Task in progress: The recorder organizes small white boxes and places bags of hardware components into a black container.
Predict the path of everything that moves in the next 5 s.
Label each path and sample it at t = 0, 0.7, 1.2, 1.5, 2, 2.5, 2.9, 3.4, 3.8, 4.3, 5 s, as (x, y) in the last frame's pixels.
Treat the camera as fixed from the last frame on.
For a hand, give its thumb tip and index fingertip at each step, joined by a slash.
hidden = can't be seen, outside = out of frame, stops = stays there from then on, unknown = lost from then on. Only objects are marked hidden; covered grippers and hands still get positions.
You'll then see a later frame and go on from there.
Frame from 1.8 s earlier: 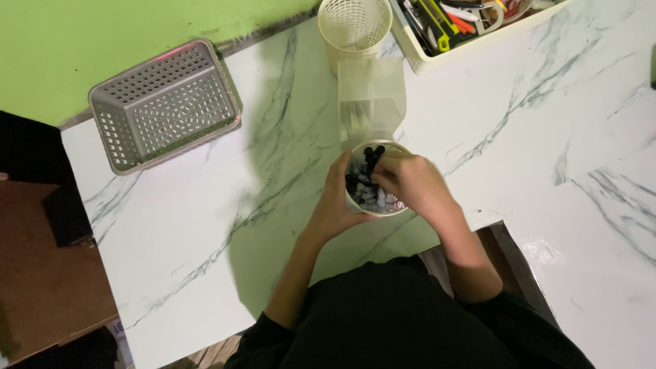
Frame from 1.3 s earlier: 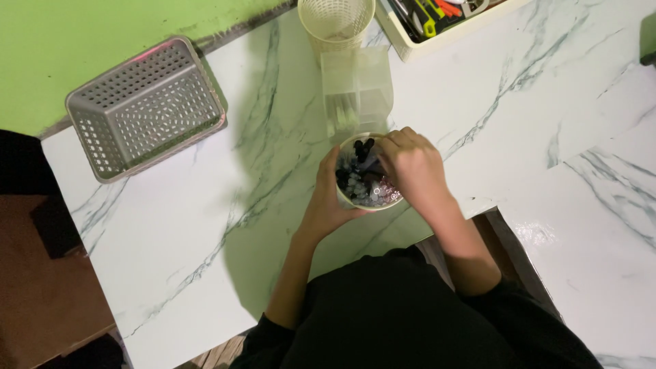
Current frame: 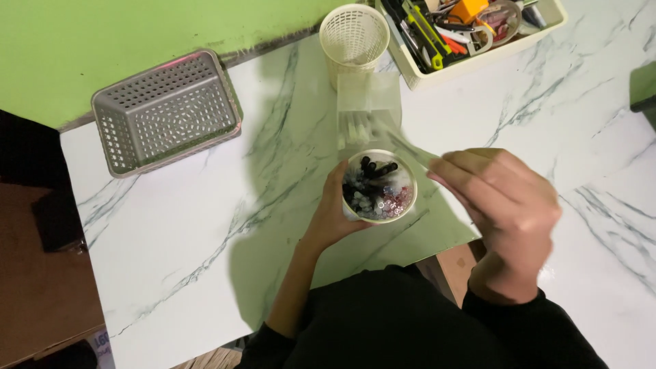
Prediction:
first bunch of clear-capped pens: (404, 145) (363, 132) (352, 128) (349, 128) (349, 128) (349, 128) (349, 128) hidden hidden hidden hidden
second bunch of clear-capped pens: hidden hidden hidden hidden hidden (379, 187) (385, 179) (396, 143) (365, 133) (345, 126) hidden
right hand: (437, 167)/(442, 159) (386, 163)/(365, 140) (368, 151)/(351, 124) (405, 183)/(397, 176) (406, 185)/(392, 175) (396, 189)/(381, 181) (392, 184)/(387, 181) (430, 154)/(432, 150) (396, 153)/(385, 147) (357, 157)/(337, 139) (348, 146)/(347, 124)

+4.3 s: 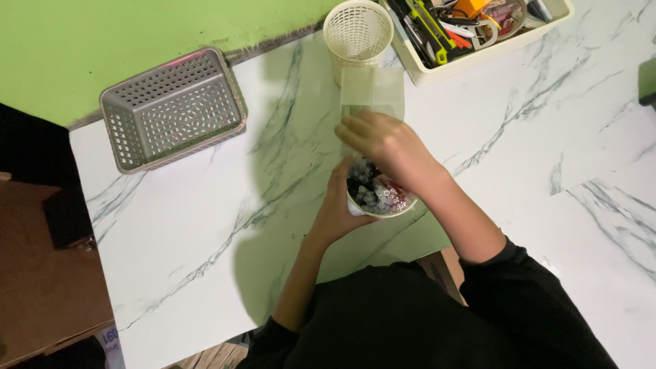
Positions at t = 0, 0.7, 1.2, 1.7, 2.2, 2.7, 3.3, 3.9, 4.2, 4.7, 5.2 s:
left hand: (383, 220)/(349, 157) (381, 222)/(348, 158) (348, 145)/(335, 108) (350, 129)/(349, 98) (349, 128)/(352, 101) (348, 128)/(353, 104) (347, 131)/(356, 95) (371, 142)/(359, 86) (371, 140)/(375, 111) (369, 140)/(371, 116) (357, 142)/(354, 113)
right hand: (363, 149)/(343, 132) (353, 139)/(353, 116) (360, 136)/(360, 121) (366, 148)/(361, 111) (361, 141)/(361, 109) (373, 127)/(359, 104) (364, 143)/(354, 108) (359, 139)/(357, 105) (384, 130)/(377, 120) (378, 133)/(379, 123) (403, 145)/(395, 146)

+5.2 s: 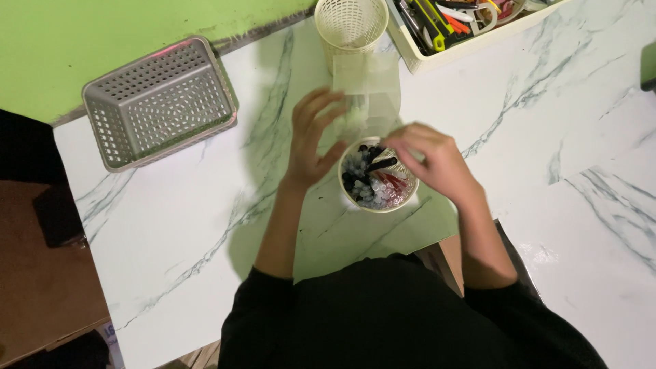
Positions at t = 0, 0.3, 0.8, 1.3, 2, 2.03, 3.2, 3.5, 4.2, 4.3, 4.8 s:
third bunch of clear-capped pens: hidden hidden hidden hidden (371, 170) (371, 170) (398, 111) (377, 107) stops
left hand: (348, 139)/(344, 108) (355, 181)/(357, 173) (381, 214)/(350, 148) (378, 206)/(346, 146) (377, 207)/(346, 149) stops
right hand: (397, 139)/(388, 140) (393, 176)/(382, 165) (388, 186)/(374, 173) (371, 185)/(355, 174) (380, 172)/(373, 171) (381, 171)/(374, 168) (426, 129)/(420, 125) (393, 131)/(378, 124) (376, 134)/(374, 115) (383, 147)/(376, 139) (374, 195)/(356, 184)

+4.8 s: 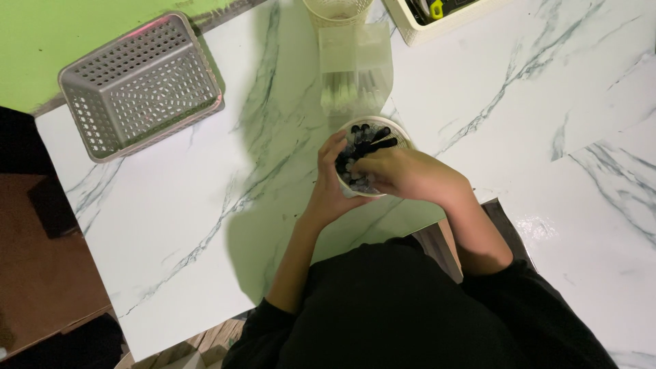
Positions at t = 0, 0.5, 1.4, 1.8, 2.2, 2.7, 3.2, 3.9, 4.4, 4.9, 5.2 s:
fourth bunch of clear-capped pens: hidden hidden hidden hidden hidden hidden (363, 173) (380, 165) (414, 104) (386, 93) (378, 90)
right hand: (374, 186)/(356, 174) (360, 177)/(351, 171) (362, 185)/(351, 174) (363, 183)/(348, 168) (369, 185)/(361, 177) (368, 187)/(355, 184) (372, 180)/(370, 178) (396, 177)/(384, 166) (449, 128)/(451, 116) (407, 125)/(389, 117) (382, 114)/(376, 94)

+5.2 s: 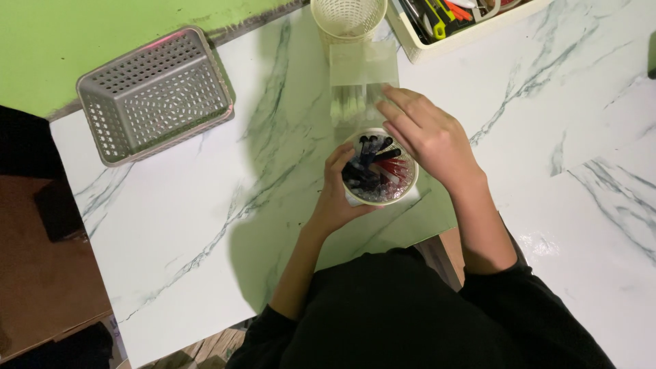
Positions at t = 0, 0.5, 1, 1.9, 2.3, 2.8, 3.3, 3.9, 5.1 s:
clear-capped pen: hidden hidden hidden hidden hidden (375, 170) (401, 110) (386, 100) hidden
right hand: (385, 124)/(380, 105) (396, 114)/(394, 105) (400, 117)/(398, 109) (373, 167)/(365, 152) (386, 168)/(373, 160) (397, 184)/(382, 171) (434, 142)/(414, 129) (387, 111)/(390, 99) (405, 181)/(392, 176)

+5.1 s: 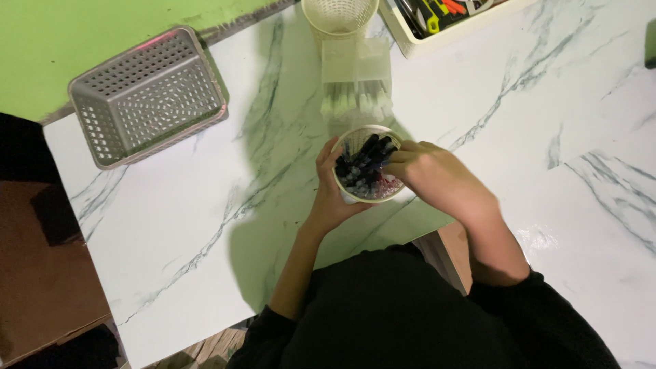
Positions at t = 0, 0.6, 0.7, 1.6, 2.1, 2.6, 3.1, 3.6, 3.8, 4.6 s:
round cream mesh cup of pens: (371, 165) (371, 165) (371, 165) (371, 165) (371, 165) (371, 165) (375, 167) (378, 175) (367, 177) (372, 185)
clear-capped pen: (387, 174) (389, 164) (402, 154) (382, 102) (381, 100) hidden hidden hidden hidden hidden
bunch of blue pens: hidden hidden hidden hidden hidden hidden hidden (360, 189) (357, 190) (385, 150)
left hand: (379, 204)/(339, 149) (378, 204)/(338, 148) (378, 205)/(338, 148) (379, 206)/(339, 150) (379, 206)/(339, 150) (381, 206)/(339, 150) (380, 206)/(339, 149) (377, 214)/(343, 153) (367, 214)/(333, 155) (368, 223)/(344, 161)
right hand: (402, 178)/(389, 173) (402, 183)/(392, 166) (423, 176)/(416, 164) (385, 127)/(379, 109) (382, 116)/(387, 104) (369, 185)/(352, 166) (367, 193)/(350, 185) (363, 195)/(353, 190) (360, 201)/(353, 193) (395, 183)/(396, 177)

